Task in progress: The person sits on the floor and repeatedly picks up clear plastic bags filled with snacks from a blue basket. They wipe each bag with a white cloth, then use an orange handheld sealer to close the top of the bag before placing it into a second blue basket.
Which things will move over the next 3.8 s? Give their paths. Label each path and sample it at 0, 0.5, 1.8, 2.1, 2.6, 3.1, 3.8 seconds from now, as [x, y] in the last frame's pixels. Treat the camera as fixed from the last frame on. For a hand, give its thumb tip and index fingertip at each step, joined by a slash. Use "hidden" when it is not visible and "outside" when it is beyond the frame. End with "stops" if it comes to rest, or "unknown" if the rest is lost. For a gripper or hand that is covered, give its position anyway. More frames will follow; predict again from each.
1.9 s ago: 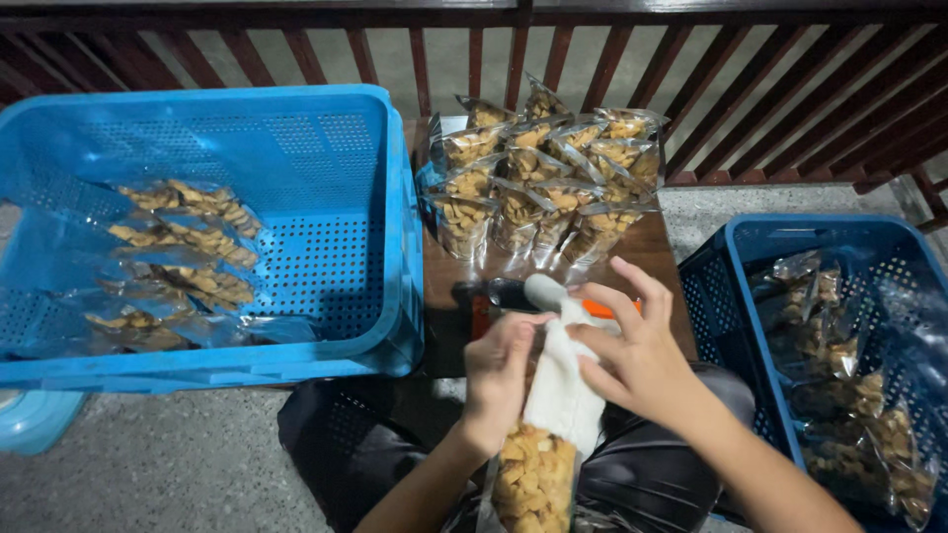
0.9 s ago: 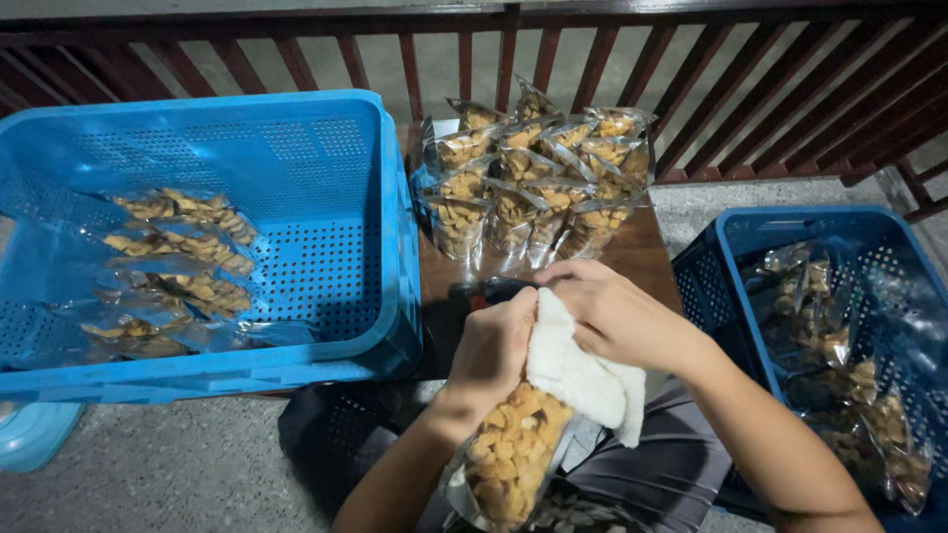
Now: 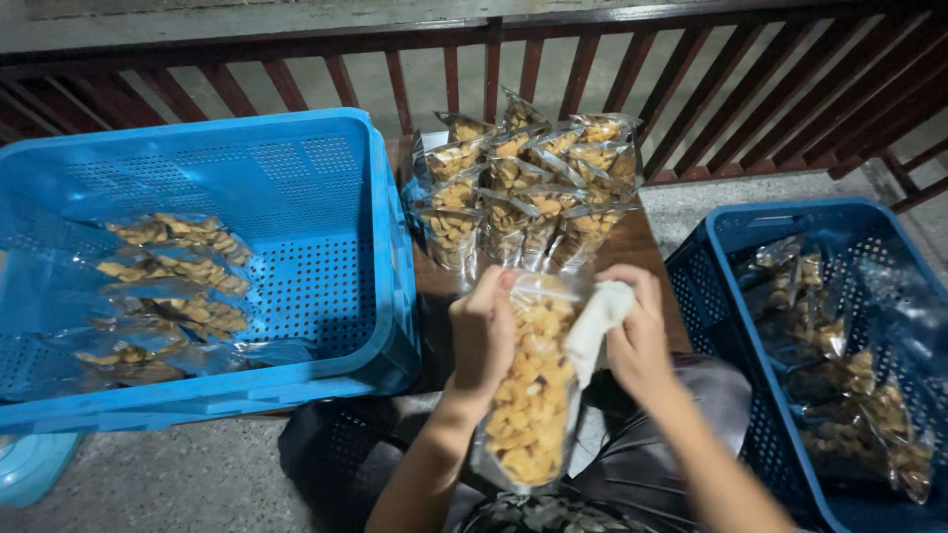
white cloth: [595, 326] [601, 345] [558, 325] [565, 356] [579, 369] [562, 376] [605, 321]
clear bag of snacks: [533, 382] [574, 320] [528, 281] [512, 273] [556, 273] [555, 268] [552, 231]
left hand: [505, 277]/[513, 281] [571, 294]/[549, 261] [540, 318]/[528, 296] [464, 275]/[504, 264] [492, 249]/[548, 237] [519, 300]/[527, 274] [546, 201]/[562, 172]
right hand: [606, 312]/[600, 294] [599, 332]/[581, 317] [540, 325]/[538, 294] [557, 365]/[592, 299] [571, 421]/[553, 376] [563, 340]/[577, 281] [576, 234]/[570, 226]

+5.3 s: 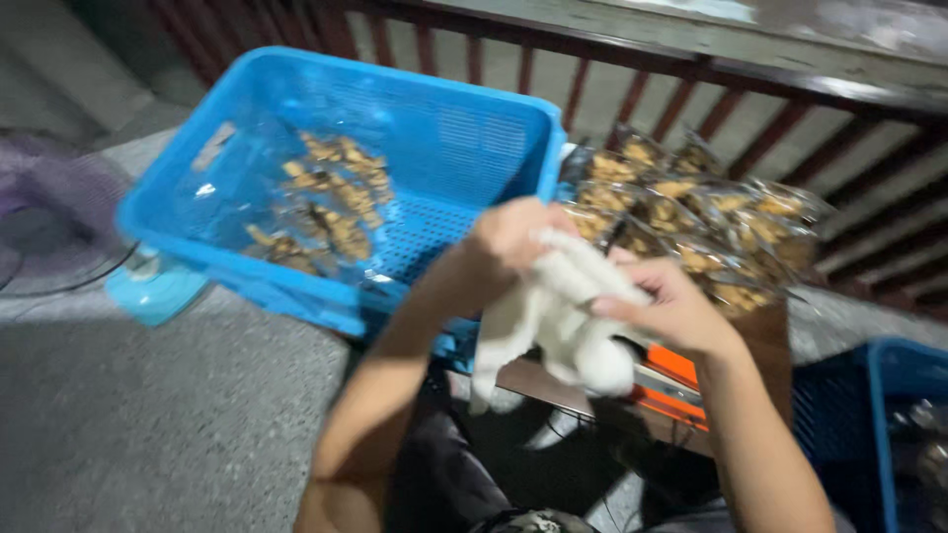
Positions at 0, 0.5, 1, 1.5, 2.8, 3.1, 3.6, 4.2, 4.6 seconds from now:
white cloth: [560, 314] [484, 266] [502, 265] [711, 361] [712, 438] [686, 450] [708, 458] [689, 448] [694, 460]
clear bag of snacks: [378, 281] [398, 286] [421, 240] [658, 320] [615, 492] [613, 510] [618, 492] [602, 470] [614, 490]
left hand: [561, 250]/[571, 230] [402, 282]/[400, 277] [408, 232]/[400, 230] [701, 298]/[691, 276] [677, 404]/[677, 389] [665, 392]/[670, 390] [667, 387]/[671, 384] [662, 371]/[665, 368] [672, 393]/[683, 380]
right hand: [608, 306]/[598, 292] [503, 183]/[470, 180] [520, 196]/[504, 179] [714, 341]/[748, 309] [692, 463]/[718, 417] [676, 420]/[683, 399] [718, 464]/[698, 422] [711, 438]/[725, 423] [708, 414]/[711, 372]

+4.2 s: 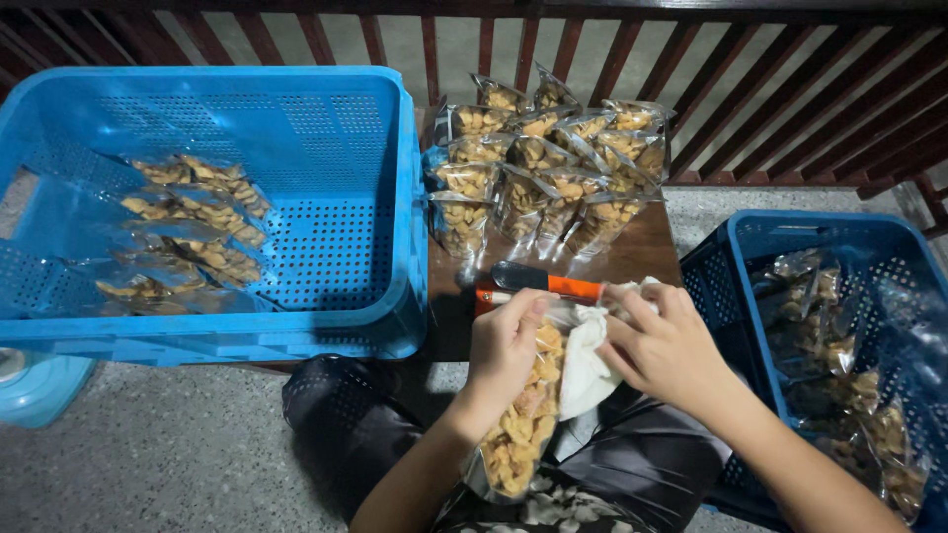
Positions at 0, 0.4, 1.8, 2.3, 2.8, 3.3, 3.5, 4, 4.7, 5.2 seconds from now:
white cloth: [590, 360] [587, 368] [582, 354] [538, 322] [546, 319] [571, 320] [554, 354] [609, 409] [590, 374] [641, 388]
clear bag of snacks: [521, 407] [532, 421] [547, 328] [531, 281] [506, 276] [513, 274] [488, 254] [543, 290] [565, 328] [613, 264]
left hand: [544, 299]/[548, 296] [559, 316]/[565, 301] [515, 236]/[499, 222] [502, 286]/[534, 267] [502, 294]/[506, 281] [529, 311]/[526, 305] [471, 280]/[483, 276] [493, 247]/[498, 228] [576, 375]/[567, 288] [604, 215]/[612, 183]
right hand: [605, 345]/[613, 327] [589, 324]/[581, 286] [566, 350]/[566, 329] [521, 333]/[559, 258] [522, 322]/[542, 275] [536, 311]/[556, 259] [534, 361]/[564, 307] [562, 398]/[589, 345] [567, 326]/[590, 288] [659, 361]/[677, 306]

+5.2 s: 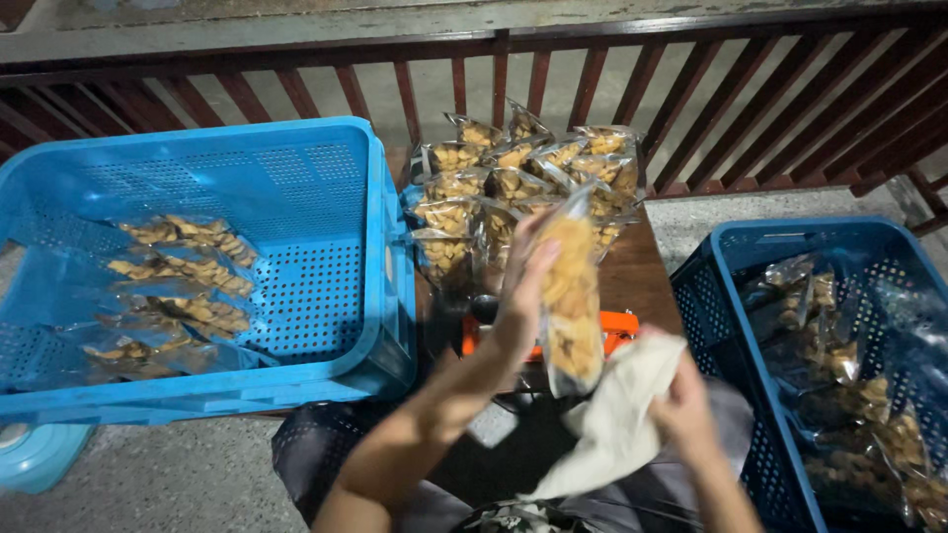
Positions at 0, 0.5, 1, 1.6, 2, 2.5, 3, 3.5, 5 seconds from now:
white cloth: [619, 415] [614, 305] [615, 316] [552, 292] [513, 374] [456, 312] [471, 324] [479, 317] [534, 380]
clear bag of snacks: [570, 296] [583, 253] [499, 262] [486, 262] stops
clear bag of snacks: hidden hidden hidden hidden hidden hidden [207, 343] [232, 269] [474, 470]
left hand: [554, 250]/[564, 216] [576, 253]/[600, 233] [477, 238]/[495, 225] [547, 285]/[544, 268] [464, 273]/[484, 252] [285, 358]/[281, 338] [252, 322]/[252, 318] [196, 256]/[200, 202] [491, 369]/[492, 348]
right hand: [634, 386]/[647, 328] [588, 278]/[593, 239] [513, 271]/[520, 249] [569, 267]/[575, 238] [496, 311]/[481, 300] [440, 284]/[431, 271] [453, 297]/[445, 282] [448, 286]/[438, 266] [517, 386]/[513, 352]

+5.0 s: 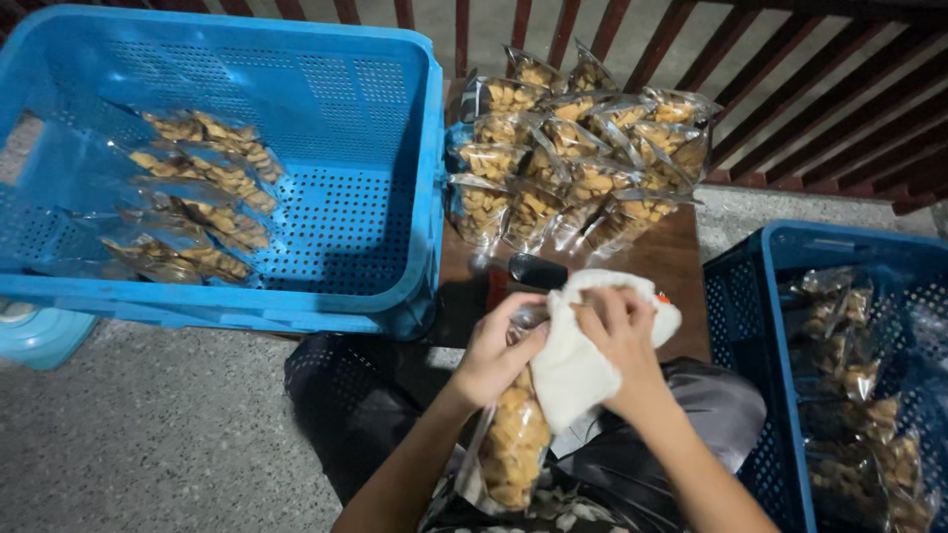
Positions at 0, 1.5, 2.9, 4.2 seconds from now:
white cloth: [585, 348] [602, 363] [596, 370] [559, 288]
clear bag of snacks: [511, 426] [525, 418] [522, 408] [538, 298]
left hand: [544, 330]/[546, 308] [556, 306]/[553, 308] [529, 291]/[534, 303] [556, 323]/[526, 277]
right hand: [566, 351]/[568, 317] [630, 341]/[621, 324] [605, 338]/[614, 322] [563, 310]/[572, 260]

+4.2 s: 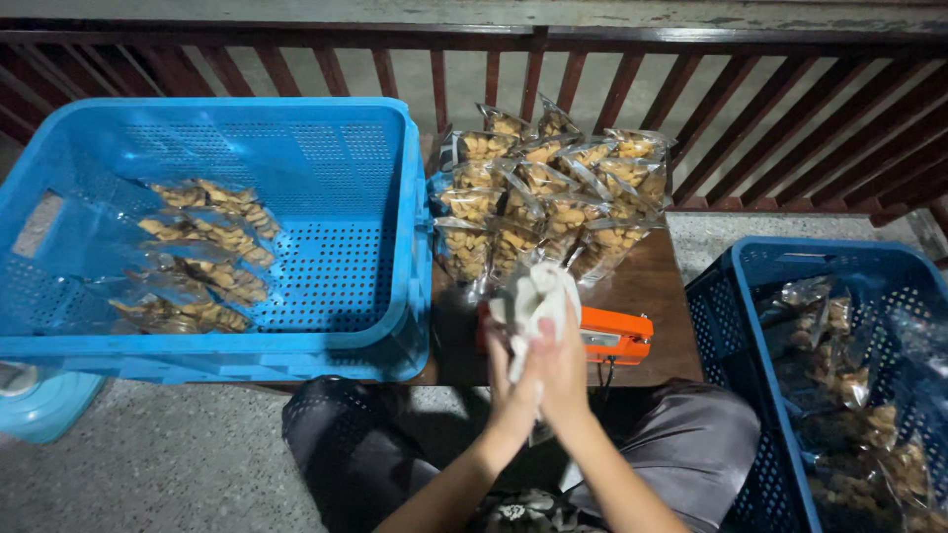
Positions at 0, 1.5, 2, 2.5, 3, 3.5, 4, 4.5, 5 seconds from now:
white cloth: [539, 308] [608, 381] [699, 379] [630, 333] [628, 318] [554, 316] [442, 271] [286, 205] [347, 239]
clear bag of snacks: [521, 318] [599, 323] [705, 287] [600, 256] [597, 248] hidden hidden hidden hidden
clear bag of snacks: hidden hidden hidden hidden hidden hidden hidden [176, 331] [226, 253]
left hand: [538, 339]/[511, 302] [605, 325]/[595, 297] [732, 279]/[767, 245] [594, 227]/[608, 231] [619, 260]/[619, 215] [531, 250]/[530, 243] [280, 347]/[273, 332] [196, 330]/[194, 321] [198, 234]/[189, 225]
right hand: [543, 326]/[550, 283] [596, 375]/[635, 330] [718, 324]/[746, 290] [608, 272]/[616, 262] [642, 275]/[647, 272] [584, 325]/[601, 300] [392, 242]/[413, 198] [246, 205]/[271, 148] [323, 250]/[351, 185]

